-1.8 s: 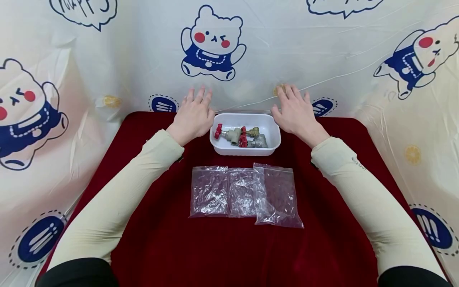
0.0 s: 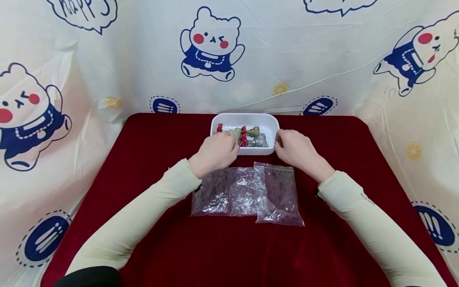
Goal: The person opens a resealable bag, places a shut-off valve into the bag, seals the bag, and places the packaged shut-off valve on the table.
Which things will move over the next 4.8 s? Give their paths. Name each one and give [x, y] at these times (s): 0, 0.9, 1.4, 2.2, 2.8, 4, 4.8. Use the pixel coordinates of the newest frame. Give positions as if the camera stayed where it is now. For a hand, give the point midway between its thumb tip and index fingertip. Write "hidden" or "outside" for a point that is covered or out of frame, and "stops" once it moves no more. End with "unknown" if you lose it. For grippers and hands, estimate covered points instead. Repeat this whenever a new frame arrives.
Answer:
clear resealable plastic bag: [278, 195] [278, 195] [277, 196] [276, 196] [275, 202] [273, 173] [260, 171]
left hand: [228, 145] [247, 180] [246, 182] [244, 178] [242, 177] [245, 161] [254, 157]
right hand: [271, 143] [270, 168] [271, 169] [271, 166] [272, 174] [274, 159] [251, 160]

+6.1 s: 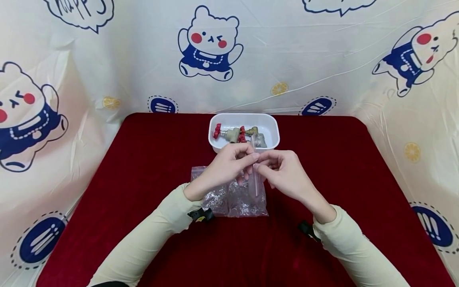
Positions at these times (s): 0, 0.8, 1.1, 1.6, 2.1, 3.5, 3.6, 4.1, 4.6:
left hand: [250, 161] [247, 165] [246, 170] [245, 172] [243, 172] [241, 170] [241, 170] [240, 169] [245, 165]

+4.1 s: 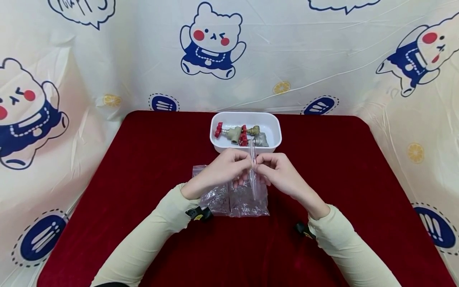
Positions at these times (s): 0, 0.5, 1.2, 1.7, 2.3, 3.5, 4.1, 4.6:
clear resealable plastic bag: [254, 174] [255, 173] [258, 174] [258, 174] [260, 175] [265, 172] [259, 173] [256, 173]
left hand: [243, 169] [247, 165] [247, 166] [246, 165] [241, 164] [252, 173] [249, 168] [245, 166]
right hand: [247, 169] [248, 167] [250, 164] [253, 165] [257, 165] [257, 161] [258, 160] [253, 173]

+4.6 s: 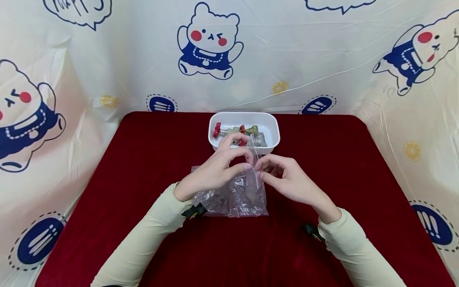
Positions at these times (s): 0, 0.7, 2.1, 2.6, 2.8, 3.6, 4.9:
clear resealable plastic bag: [255, 173] [256, 171] [257, 175] [255, 165] [255, 165] [251, 164] [247, 164]
left hand: [244, 166] [239, 164] [250, 168] [240, 170] [242, 170] [244, 154] [242, 154]
right hand: [251, 173] [260, 174] [259, 168] [271, 165] [269, 163] [260, 168] [260, 131]

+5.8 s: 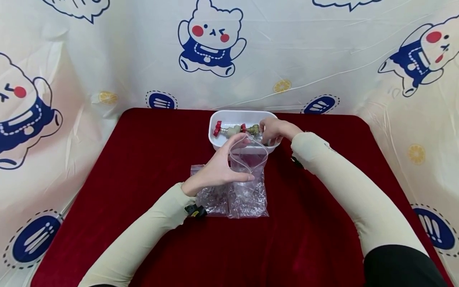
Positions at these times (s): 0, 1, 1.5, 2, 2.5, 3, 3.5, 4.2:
right hand: [256, 139] [259, 142] [259, 142] [257, 138] [255, 140] [253, 137] [244, 134] [250, 130]

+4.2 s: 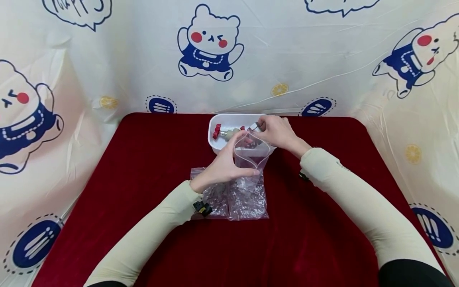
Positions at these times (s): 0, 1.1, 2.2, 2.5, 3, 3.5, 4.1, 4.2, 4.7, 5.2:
silver shut-off valve with red handwheel: [254, 132] [264, 123] [268, 119] [265, 124] [260, 136] [257, 139] [254, 145] [254, 144] [253, 146] [251, 148]
right hand: [249, 132] [262, 117] [266, 109] [264, 114] [256, 127] [252, 133] [250, 136] [250, 136] [249, 139] [248, 142]

